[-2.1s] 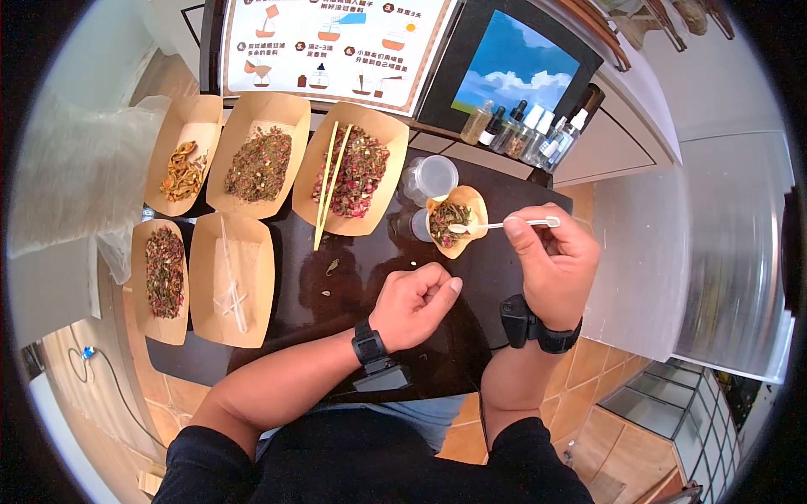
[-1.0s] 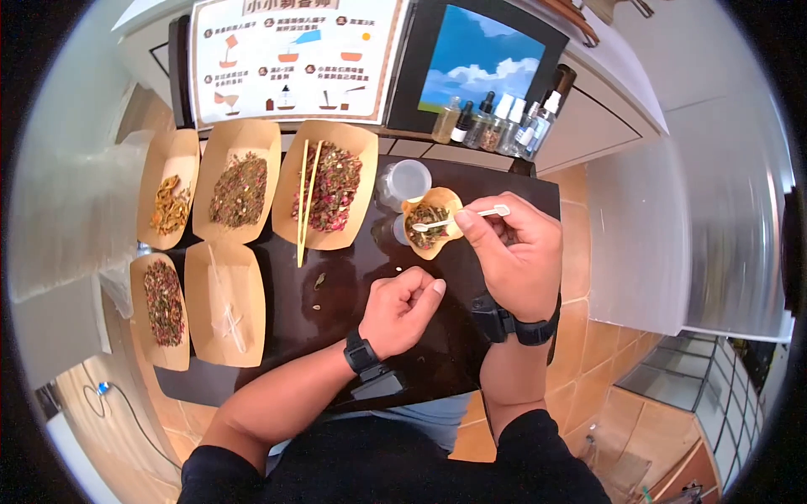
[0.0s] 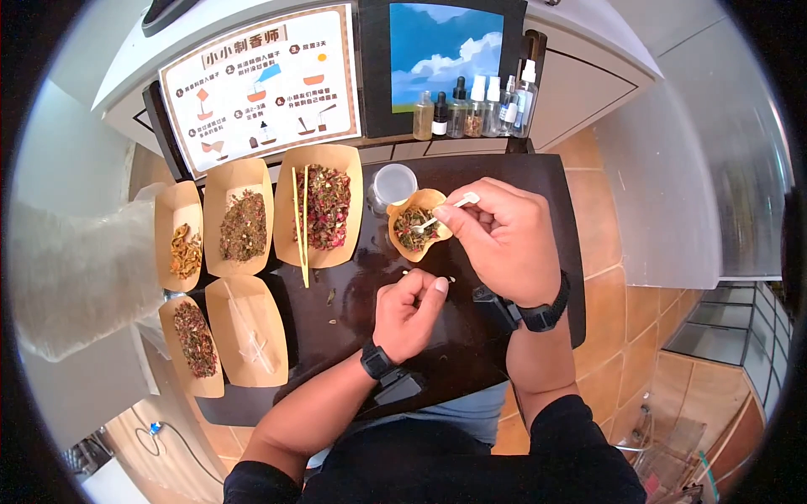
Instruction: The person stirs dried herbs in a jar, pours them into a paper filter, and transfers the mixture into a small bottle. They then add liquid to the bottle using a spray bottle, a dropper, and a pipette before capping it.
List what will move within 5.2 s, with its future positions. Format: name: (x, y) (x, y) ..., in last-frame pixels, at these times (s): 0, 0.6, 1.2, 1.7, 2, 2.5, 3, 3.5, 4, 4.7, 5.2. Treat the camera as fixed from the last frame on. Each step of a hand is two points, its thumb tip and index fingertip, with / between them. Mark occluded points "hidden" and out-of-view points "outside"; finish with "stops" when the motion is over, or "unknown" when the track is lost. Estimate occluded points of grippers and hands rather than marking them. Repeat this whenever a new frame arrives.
white plastic stirring spoon: (444, 215) (454, 206) (452, 192) (456, 189) (446, 211) (446, 250) (480, 300) (465, 371) (449, 375) (464, 365) (490, 358)
brown paper filter with herbs: (417, 224) (417, 224) (417, 224) (417, 224) (417, 224) (420, 252) (439, 285) (424, 291) (424, 288) (427, 289) (427, 280)
clear plastic measuring cup: (402, 235) (402, 235) (402, 235) (402, 235) (402, 235) (412, 260) (423, 285) (409, 292) stops
left hand: (442, 282)/(437, 296) (441, 282)/(435, 298) (442, 282)/(436, 299) (424, 279)/(406, 283) (419, 271)/(382, 251) (430, 275)/(385, 229) (448, 313)/(420, 282) (442, 321)/(405, 290) (441, 317)/(409, 288) (431, 327)/(406, 289) (429, 319)/(398, 283)
right hand: (450, 208)/(456, 209) (454, 205)/(456, 205) (456, 180)/(460, 187) (459, 171)/(462, 179) (451, 196)/(454, 205) (456, 237)/(452, 222) (498, 290)/(490, 282) (471, 367)/(470, 350) (452, 372)/(454, 361) (467, 362)/(463, 342) (482, 376)/(483, 340)

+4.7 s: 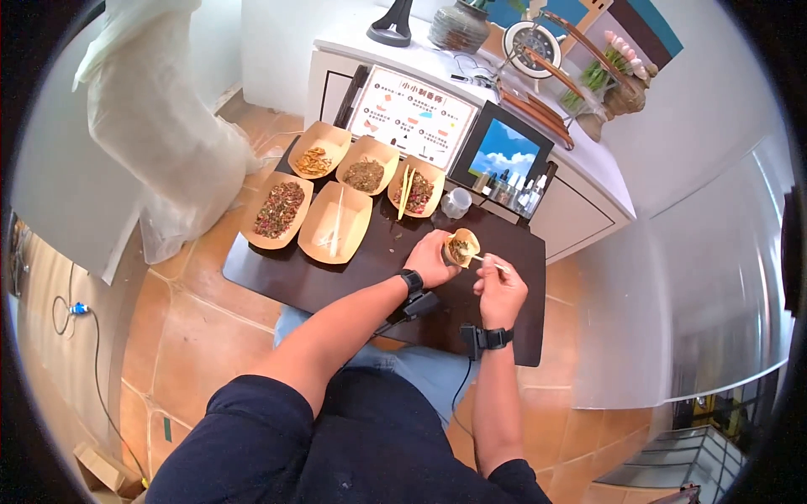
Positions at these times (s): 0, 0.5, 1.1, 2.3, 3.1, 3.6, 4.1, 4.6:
white plastic stirring spoon: (485, 262) (505, 247) (479, 260) hidden (471, 255) stops
brown paper filter with herbs: (462, 248) (466, 243) (450, 232) (459, 246) (484, 232) (429, 225) (381, 225) (362, 219)
clear plastic measuring cup: (449, 255) (451, 249) (436, 241) (438, 242) (439, 233) stops
left hand: (458, 267)/(453, 240) (459, 261)/(451, 234) (448, 247)/(436, 219) (441, 252)/(441, 224) (442, 256)/(431, 211) (419, 237)/(416, 195) (368, 226)/(367, 194) (340, 216)/(351, 187)
right hand: (489, 258)/(485, 255) (498, 256)/(500, 245) (466, 284)/(480, 268) (444, 247)/(464, 227) (476, 232)/(496, 218) (433, 227)/(446, 210) (385, 234)/(393, 208) (359, 224)/(361, 208)

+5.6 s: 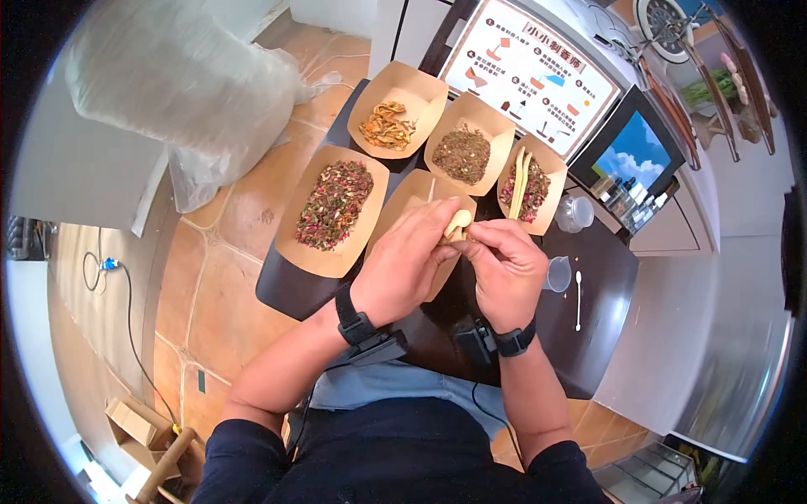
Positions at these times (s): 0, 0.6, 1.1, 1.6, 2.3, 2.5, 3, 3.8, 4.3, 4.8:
brown paper filter with herbs: (456, 227) (456, 225) (455, 207) (472, 207) (465, 190) (462, 193) (471, 194) (471, 202) (458, 213) (474, 197)
left hand: (448, 249)/(458, 200) (433, 233)/(460, 204) (444, 223)/(450, 162) (453, 228)/(469, 172) (451, 202)/(456, 181) (447, 201)/(449, 182) (458, 214)/(458, 189) (459, 219)/(463, 180) (443, 210)/(459, 196) (451, 218)/(448, 182)
right hand: (469, 239)/(470, 226) (466, 228)/(466, 221) (470, 231)/(470, 178) (481, 223)/(481, 196) (488, 213)/(484, 198) (486, 210)/(484, 197) (495, 215)/(490, 204) (495, 232)/(487, 192) (489, 226)/(476, 213) (507, 222)/(503, 216)

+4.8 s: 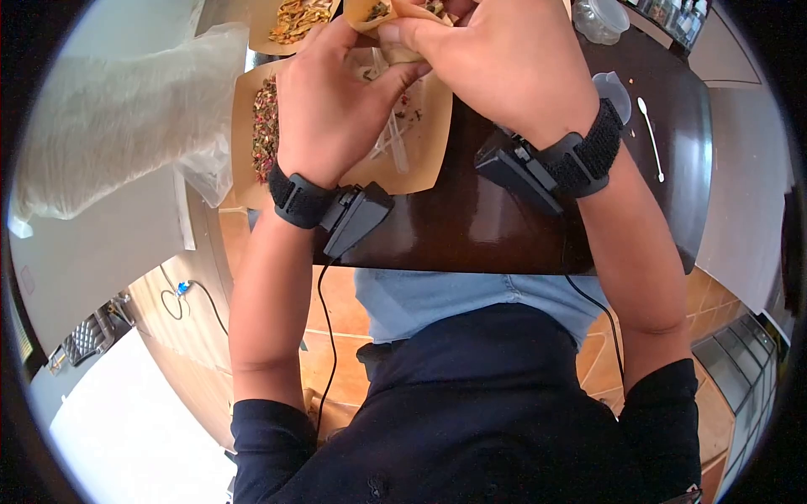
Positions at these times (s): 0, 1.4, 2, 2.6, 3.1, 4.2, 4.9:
brown paper filter with herbs: (392, 18) (390, 24) (397, 30) (394, 52) (417, 78) (397, 74) (391, 77)
left hand: (403, 66)/(370, 26) (413, 65)/(385, 10) (410, 53)/(398, 19) (395, 70)/(376, 5) (379, 92)/(394, 57) (348, 115)/(331, 47) (343, 110)/(343, 88)
right hand: (429, 13)/(430, 12) (419, 34)/(423, 29) (435, 42)/(431, 26) (425, 74)/(421, 36) (458, 72)/(428, 55) (456, 73)/(448, 61) (447, 73)/(439, 20)

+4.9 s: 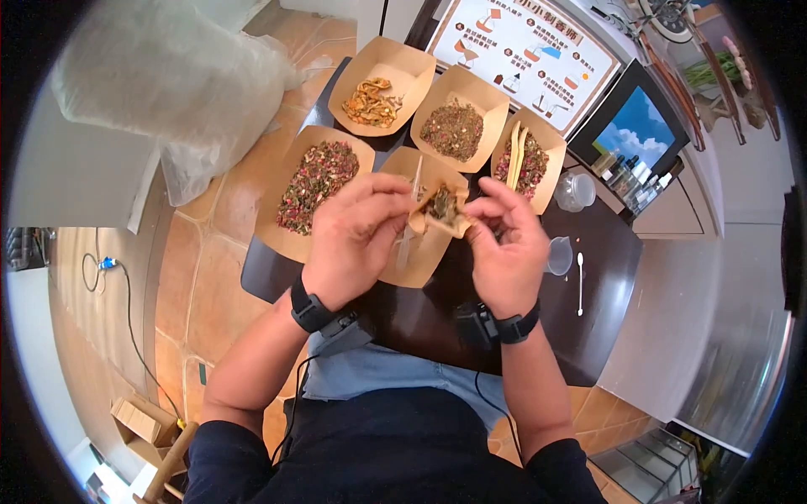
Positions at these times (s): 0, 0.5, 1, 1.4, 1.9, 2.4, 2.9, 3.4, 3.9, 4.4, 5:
brown paper filter with herbs: (441, 209) (448, 195) (441, 210) (447, 222) (442, 214) (461, 190) (455, 191) (467, 184) (460, 194) (460, 198) (476, 192)
small clear funnel with white stick: (417, 246) (417, 246) (417, 246) (417, 246) (417, 246) (417, 246) (417, 246) (417, 246) hidden hidden (398, 259)
left hand: (403, 217)/(414, 204) (412, 208)/(421, 188) (417, 220)/(430, 169) (412, 218)/(435, 194) (404, 218)/(427, 193) (434, 222)/(439, 184) (431, 204)/(454, 180) (397, 219)/(400, 195) (400, 259)/(400, 239) (402, 252)/(405, 237) (404, 269)/(416, 247)
right hand: (471, 218)/(484, 183) (478, 205)/(490, 174) (459, 219)/(472, 181) (459, 225)/(453, 201) (459, 222)/(452, 207) (448, 214)/(457, 184) (450, 213)/(461, 191) (460, 203)/(475, 177) (455, 211)/(464, 187) (456, 215)/(465, 187) (470, 214)/(484, 187)

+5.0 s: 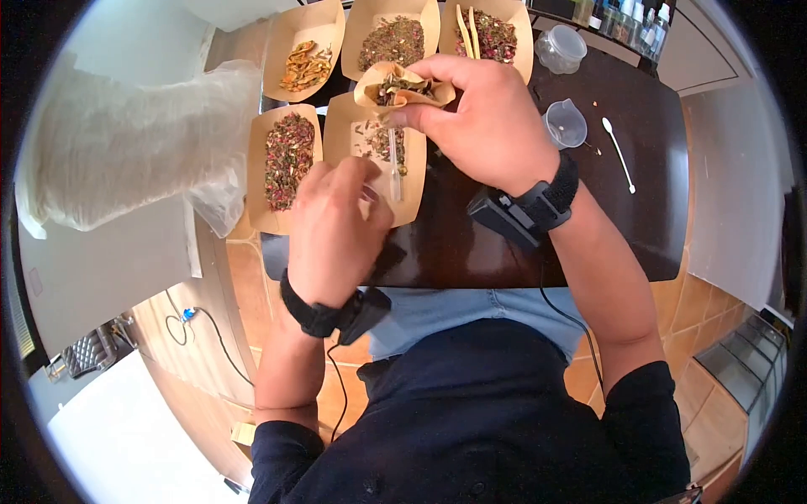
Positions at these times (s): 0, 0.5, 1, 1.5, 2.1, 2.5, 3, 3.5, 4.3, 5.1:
brown paper filter with herbs: (401, 91) (440, 84) (449, 80) (451, 85) (424, 90) (387, 140) (372, 144) (370, 143) (368, 142) (369, 136)
clear plastic pipette: (393, 154) (393, 154) (393, 154) (389, 131) (470, 172) (443, 204) stops
small clear funnel with white stick: (371, 194) (435, 193) (487, 193) stops
mostly empty kraft paper tray: (376, 154) (376, 154) (376, 154) (376, 154) (371, 157) (356, 161) stops
left hand: (371, 202)/(373, 175) (487, 205)/(488, 198) (454, 209)/(449, 186) (405, 162)/(384, 170) (458, 210)/(441, 218) (390, 203)/(362, 182) (366, 172)/(351, 144) (352, 168)/(342, 158) (357, 167)/(353, 153) (337, 156)/(333, 147)
right hand: (405, 115)/(410, 81) (436, 105)/(441, 71) (447, 101)/(450, 68) (454, 112)/(454, 72) (426, 115)/(426, 76) (405, 146)/(385, 116) (403, 160)/(377, 110) (404, 152)/(395, 128) (398, 145)/(384, 122) (410, 130)/(396, 105)

